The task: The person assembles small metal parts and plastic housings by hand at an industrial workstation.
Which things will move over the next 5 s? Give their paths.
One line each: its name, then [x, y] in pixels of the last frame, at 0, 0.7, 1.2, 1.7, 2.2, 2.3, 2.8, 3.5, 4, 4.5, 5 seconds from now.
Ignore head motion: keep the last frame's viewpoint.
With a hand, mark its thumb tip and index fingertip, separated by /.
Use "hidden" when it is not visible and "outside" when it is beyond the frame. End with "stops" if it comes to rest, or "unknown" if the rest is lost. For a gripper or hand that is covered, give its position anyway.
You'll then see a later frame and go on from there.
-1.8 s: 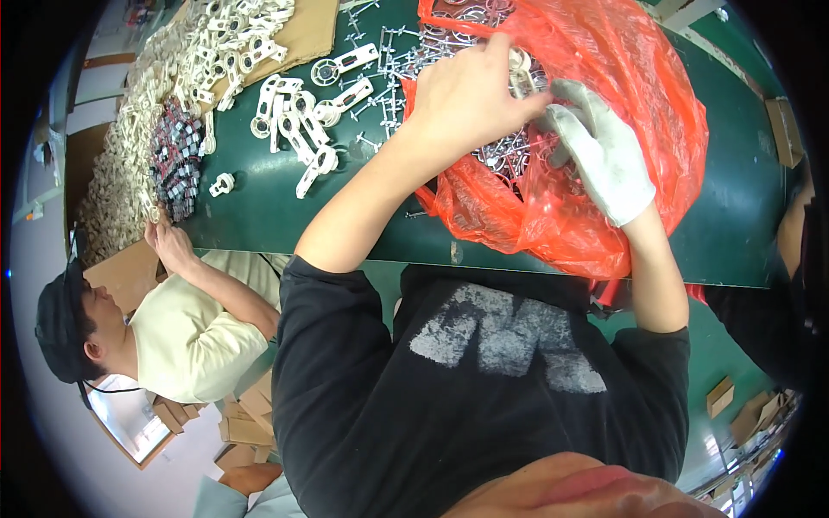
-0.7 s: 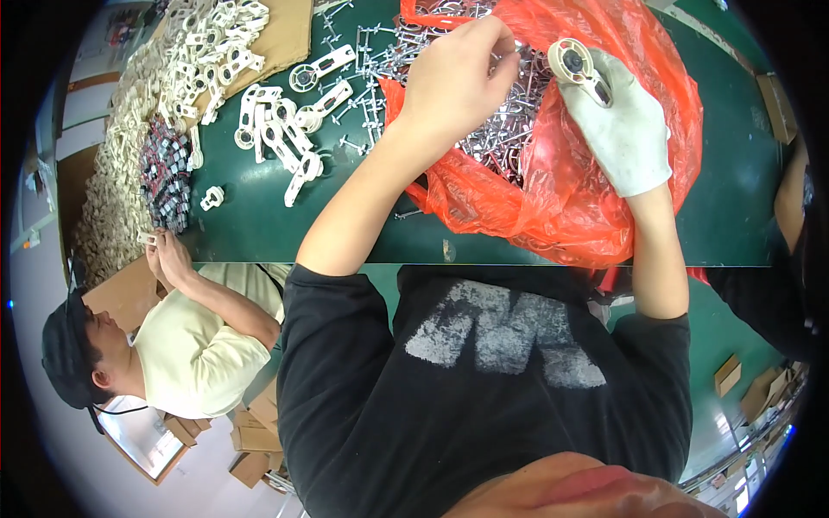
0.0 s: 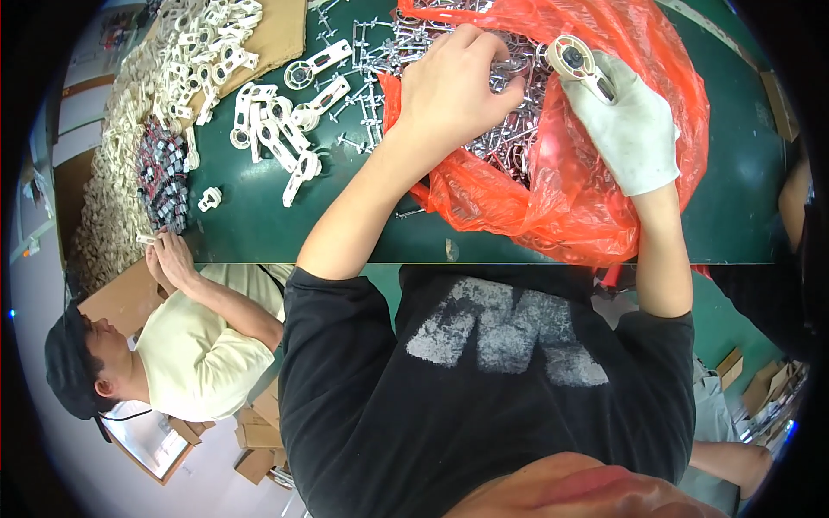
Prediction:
cream plastic housing: [582, 69] [566, 94] [565, 103] [568, 109] [558, 116] [551, 118] outside hidden hidden hidden hidden
chrome round cap: [510, 67] [535, 73] [544, 89] [546, 94] [553, 130] [533, 122] hidden hidden hidden hidden hidden
cream plastic housing: [317, 65] [317, 65] [317, 65] [317, 65] [317, 65] [317, 65] [317, 65] [394, 45] [570, 66] [565, 72] [554, 99]
chrome round cap: hidden hidden hidden hidden hidden hidden hidden hidden hidden [514, 41] [533, 86]
left hand: [514, 75]/[498, 57] [525, 101]/[537, 72] [535, 118]/[552, 86] [539, 121]/[551, 84] [560, 148]/[579, 94] [554, 138]/[573, 97] outside [377, 76]/[360, 39] [499, 43]/[493, 25] [500, 40]/[507, 21] [530, 115]/[525, 90]
right hand: [567, 77]/[583, 56] [552, 99]/[564, 72] [553, 104]/[560, 75] [551, 109]/[561, 74] [534, 140]/[524, 115] [532, 143]/[525, 111] [538, 114]/[539, 78] [530, 123]/[526, 71] [554, 82]/[578, 59] [555, 86]/[577, 70] [542, 108]/[559, 83]

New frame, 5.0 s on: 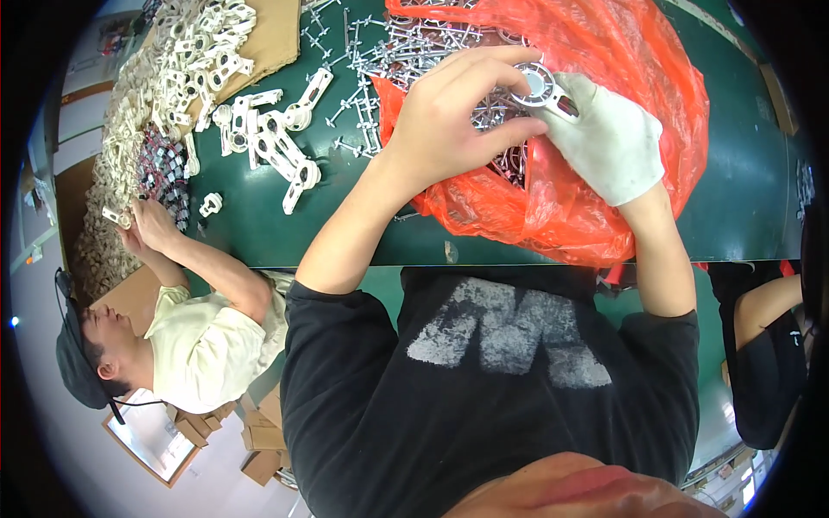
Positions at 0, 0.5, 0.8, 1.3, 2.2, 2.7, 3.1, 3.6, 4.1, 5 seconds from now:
cream plastic housing: [552, 97] [559, 115] [552, 113] [537, 109] hidden hidden hidden hidden hidden hidden
chrome round cap: [530, 84] [537, 103] [538, 109] [541, 122] hidden hidden hidden hidden hidden hidden
cream plastic housing: [308, 100] [308, 100] [308, 100] [308, 100] [329, 77] [569, 95] [548, 103] [552, 99] [558, 110] [561, 106]
chrome round cap: hidden hidden hidden hidden hidden hidden [433, 12] [444, 4] [539, 96] [558, 119]
left hand: [528, 114]/[522, 89] [525, 126]/[539, 95] [531, 155]/[568, 115] [535, 119]/[549, 94] [301, 114]/[296, 94] [437, 49]/[432, 40] [432, 23]/outside [443, 17]/[428, 3] [529, 121]/[528, 99] [552, 157]/[571, 81]
right hand: [540, 106]/[557, 80] [537, 122]/[552, 93] [533, 153]/[535, 152] [519, 143]/[524, 113] [507, 140]/[493, 108] [538, 103]/[516, 75] [541, 119]/[546, 82] [542, 113]/[553, 80] [545, 117]/[551, 89] [529, 137]/[526, 125]

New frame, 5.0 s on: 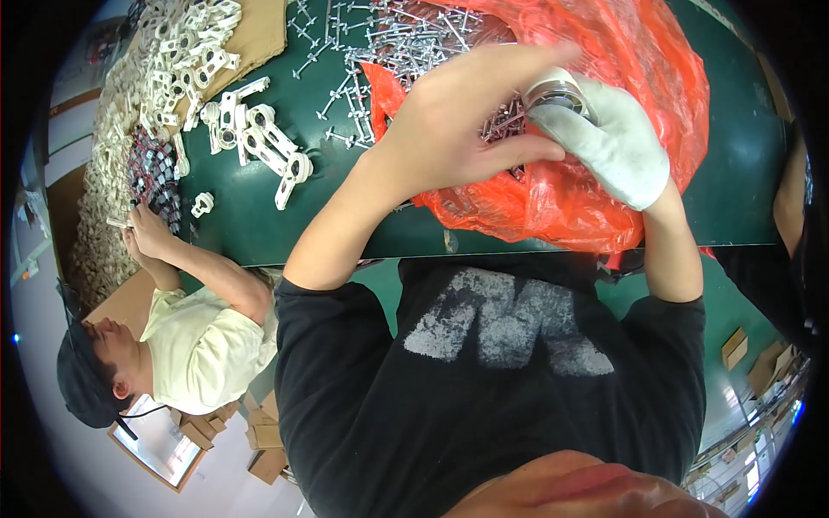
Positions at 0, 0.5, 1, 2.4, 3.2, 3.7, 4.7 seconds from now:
cream plastic housing: [560, 85] [535, 69] hidden hidden hidden hidden hidden
chrome round cap: [556, 101] [539, 82] hidden hidden hidden hidden hidden
cream plastic housing: hidden hidden hidden [541, 72] [543, 70] [546, 90] hidden
chrome round cap: hidden hidden hidden hidden [490, 43] [521, 72] hidden
left hand: [552, 139]/[569, 59] [530, 78]/[533, 46] [233, 75]/[218, 71] outside [456, 28]/[480, 17] [520, 82]/[528, 44] [512, 126]/[582, 93]
right hand: [527, 119]/[522, 108] [520, 104]/[533, 83] [539, 98]/[533, 69] [532, 90]/[545, 59] [540, 83]/[551, 64] [530, 103]/[540, 79] [540, 133]/[534, 127]

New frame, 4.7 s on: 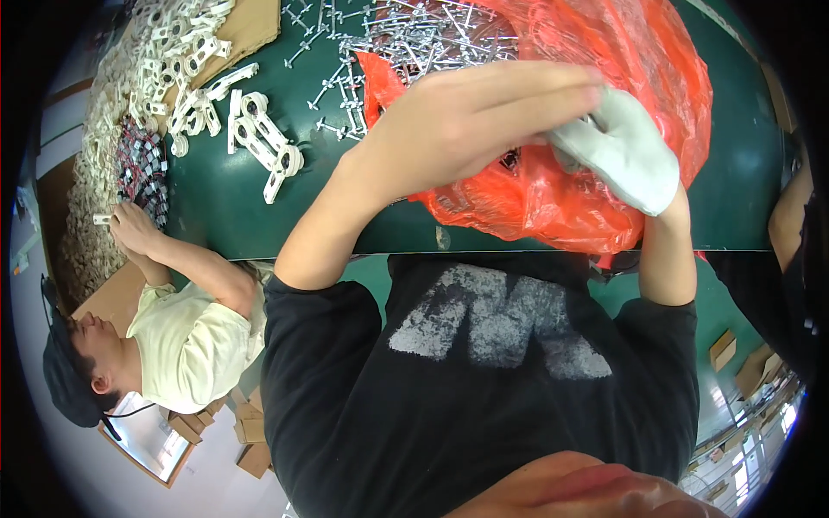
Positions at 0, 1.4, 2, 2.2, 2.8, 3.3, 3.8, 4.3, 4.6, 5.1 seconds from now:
cream plastic housing: [234, 122] [234, 105] [528, 75] [567, 48] [587, 44] [555, 85] [552, 103] [561, 109] [545, 94] [508, 43]
chrome round cap: hidden hidden hidden hidden outside [516, 72] [523, 86] [529, 100] [542, 112] [456, 26]
left hand: [513, 123]/[589, 94] [252, 95]/[232, 72] [569, 61]/[509, 35] outside outside [521, 105]/[518, 39] [526, 120]/[525, 54] [524, 127]/[541, 63] [561, 158]/[568, 73] outside
right hand: [543, 132]/[535, 125] [530, 117]/[527, 92] [514, 137]/[520, 74] [551, 86]/[545, 52] [565, 69]/[558, 50] [541, 107]/[531, 92] [538, 131]/[526, 120] [550, 131]/[536, 126] [524, 125]/[515, 115] [526, 99]/[527, 64]

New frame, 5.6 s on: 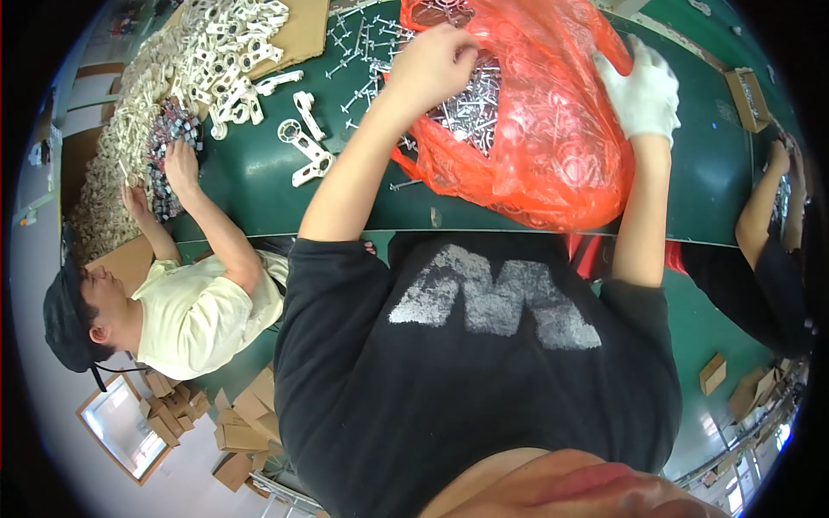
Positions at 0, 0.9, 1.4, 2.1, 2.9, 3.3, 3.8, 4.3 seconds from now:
cream plastic housing: [312, 170] [312, 170] [313, 142] [378, 97] [527, 59] [528, 67] [521, 103] [513, 100]
chrome round cap: hidden hidden hidden hidden [386, 43] [388, 39] [437, 59] [491, 88]
red plastic bag of metal parts: [525, 114] [552, 99] [549, 92] [520, 94] stops
left hand: [472, 54]/[472, 42] [517, 72]/[513, 43] [316, 122]/[313, 110] [380, 110]/[365, 98] [383, 39]/[378, 29] [396, 45]/[386, 29] [487, 85]/[505, 61] [499, 105]/[511, 53]
right hand: [601, 51]/[625, 37] outside [662, 48]/[672, 44] [493, 87]/[483, 51] [514, 70]/[516, 51] [511, 76]/[517, 56] [500, 102]/[512, 97] [501, 107]/[506, 93]

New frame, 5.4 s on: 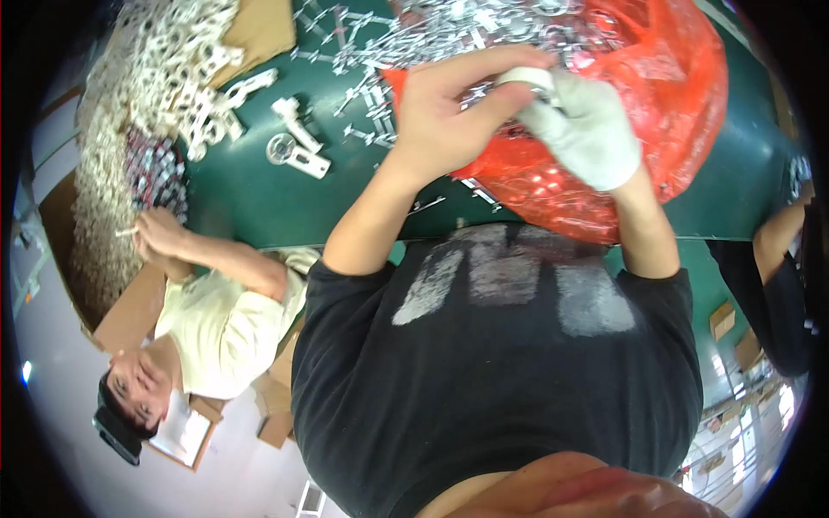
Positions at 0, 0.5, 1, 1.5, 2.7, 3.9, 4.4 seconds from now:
cream plastic housing: [527, 82] [407, 42] hidden hidden hidden hidden hidden
cream plastic housing: [295, 124] [295, 112] [295, 101] [295, 91] [565, 23] [541, 84] [519, 90]
chrome round cap: hidden hidden hidden hidden outside [522, 90] [517, 102]
left hand: [522, 95]/[537, 59] [366, 4]/[380, 8] [285, 82]/[280, 81] [309, 96]/[286, 90] [440, 5]/outside [526, 131]/[532, 62] [529, 96]/[544, 72]
right hand: [508, 109]/[501, 82] [468, 103]/[473, 79] [508, 88]/[500, 68] [508, 88]/[500, 71] [563, 35]/[556, 64] [514, 103]/[531, 135] [500, 113]/[505, 89]

